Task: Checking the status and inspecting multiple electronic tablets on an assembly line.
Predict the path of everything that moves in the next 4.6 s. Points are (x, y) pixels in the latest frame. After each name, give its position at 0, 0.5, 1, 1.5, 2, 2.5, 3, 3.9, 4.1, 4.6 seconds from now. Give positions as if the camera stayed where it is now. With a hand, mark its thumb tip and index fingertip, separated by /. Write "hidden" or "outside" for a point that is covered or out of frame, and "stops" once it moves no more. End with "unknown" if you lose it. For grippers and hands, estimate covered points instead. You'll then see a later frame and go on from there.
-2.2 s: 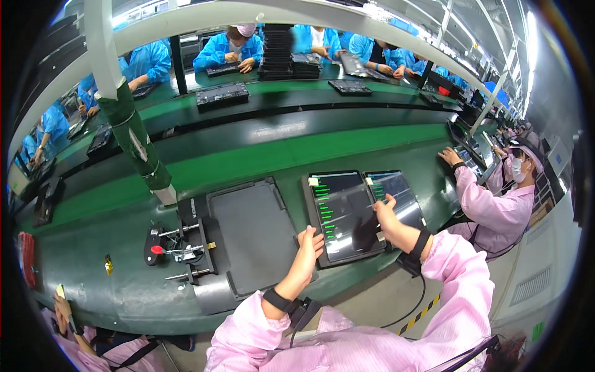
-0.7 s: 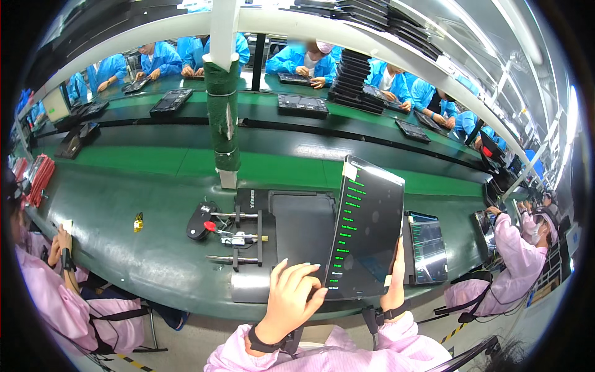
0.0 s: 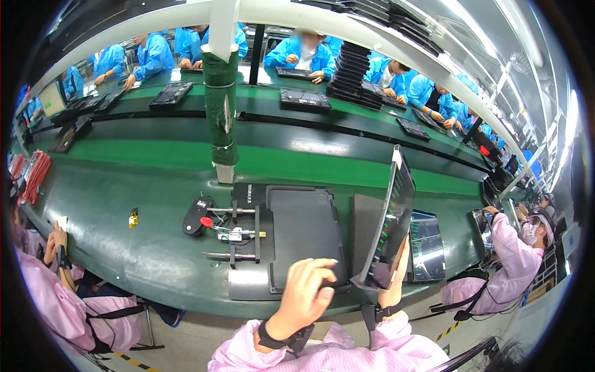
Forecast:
black tablet with green test list: (390, 221) (395, 232) (354, 225) (323, 234) (304, 236) stops
red-handled toggle clamp: (223, 231) (223, 231) (223, 231) (223, 231) (223, 231) (243, 233) hidden hidden (236, 234) (236, 234)
left hand: (336, 287)/(330, 279) (350, 265)/(347, 266) (353, 291)/(356, 287) (205, 237)/(223, 246) (177, 208)/(191, 213) (245, 217)/(232, 197) (267, 229)/(256, 205) (253, 224)/(250, 204) (211, 212)/(201, 194) (208, 212)/(204, 204)
right hand: (383, 263)/(410, 240) (383, 266)/(402, 242) (381, 253)/(379, 226) (359, 221)/(344, 224) (363, 224)/(350, 218) (369, 228)/(353, 217) (363, 229)/(347, 227) (358, 229)/(346, 229) (361, 227)/(348, 226) (291, 300)/(294, 289)

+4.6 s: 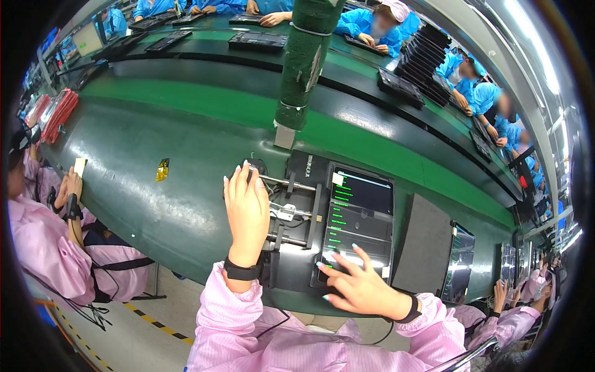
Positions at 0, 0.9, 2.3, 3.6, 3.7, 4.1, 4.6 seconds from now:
black tablet with green test list: (359, 225) (359, 225) (359, 225) (359, 225) (359, 225) (365, 228) (435, 239)
left hand: (259, 182)/(254, 170) (261, 184)/(254, 166) (247, 188)/(242, 171) (299, 209)/(302, 181) (293, 203)/(307, 179) (259, 185)/(255, 156) (254, 186)/(240, 163)
right hand: (329, 298)/(335, 286) (327, 259)/(330, 235) (409, 258)/(411, 248) (391, 258)/(397, 238) (405, 253)/(397, 239) (399, 251)/(398, 235) (459, 266)/(443, 262)

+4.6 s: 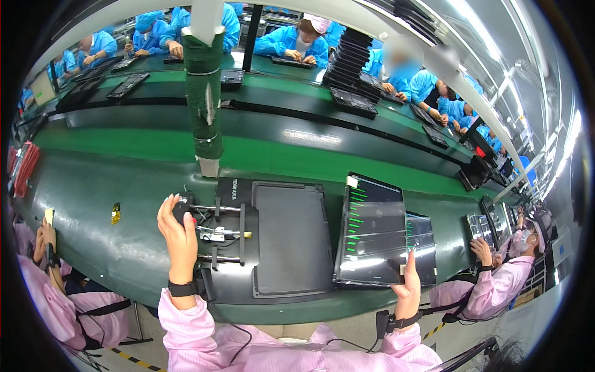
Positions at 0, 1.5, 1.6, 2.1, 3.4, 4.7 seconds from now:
black tablet with green test list: (421, 246) (421, 246) (421, 246) (423, 249) (351, 235) (297, 235)
left hand: (187, 215)/(172, 197) (179, 216)/(172, 198) (183, 217)/(175, 199) (177, 223)/(179, 211) (306, 297)/(301, 298) (174, 199)/(190, 212)
right hand: (413, 250)/(395, 251) (443, 265)/(442, 266) (443, 265)/(437, 268) (451, 253)/(434, 253) (390, 254)/(369, 243) (353, 232)/(334, 234)

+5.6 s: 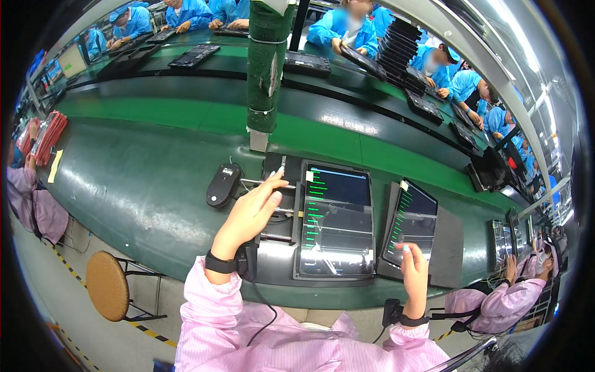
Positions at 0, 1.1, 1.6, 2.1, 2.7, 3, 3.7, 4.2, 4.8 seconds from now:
black tablet with green test list: (337, 221) (337, 221) (337, 221) (337, 223) (341, 221) (338, 218) (339, 217) (452, 242) (442, 251)
left hand: (278, 194)/(283, 183) (295, 212)/(297, 192) (278, 208)/(291, 197) (276, 208)/(288, 198) (275, 207)/(287, 199) (274, 208)/(286, 199) (271, 207)/(284, 200) stops
right hand: (405, 247)/(397, 244) (397, 252)/(389, 252) (375, 239)/(380, 237) (370, 234)/(367, 241) (389, 227)/(374, 231) (381, 225)/(366, 221) (382, 234)/(367, 226) (474, 263)/(466, 258) (472, 267)/(463, 264)

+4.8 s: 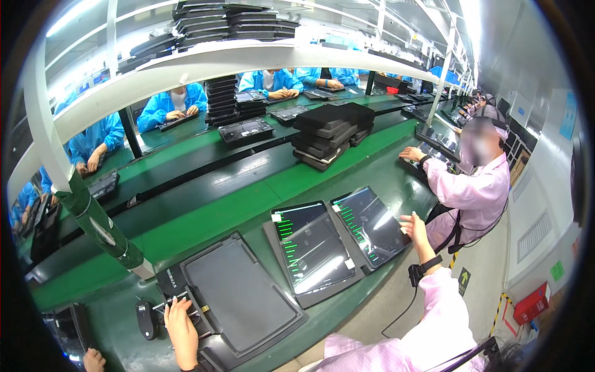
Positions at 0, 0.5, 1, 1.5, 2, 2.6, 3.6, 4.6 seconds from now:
right hand: (411, 214)/(401, 218) (403, 241)/(407, 232) (404, 246)/(415, 234) (413, 245)/(411, 239) stops

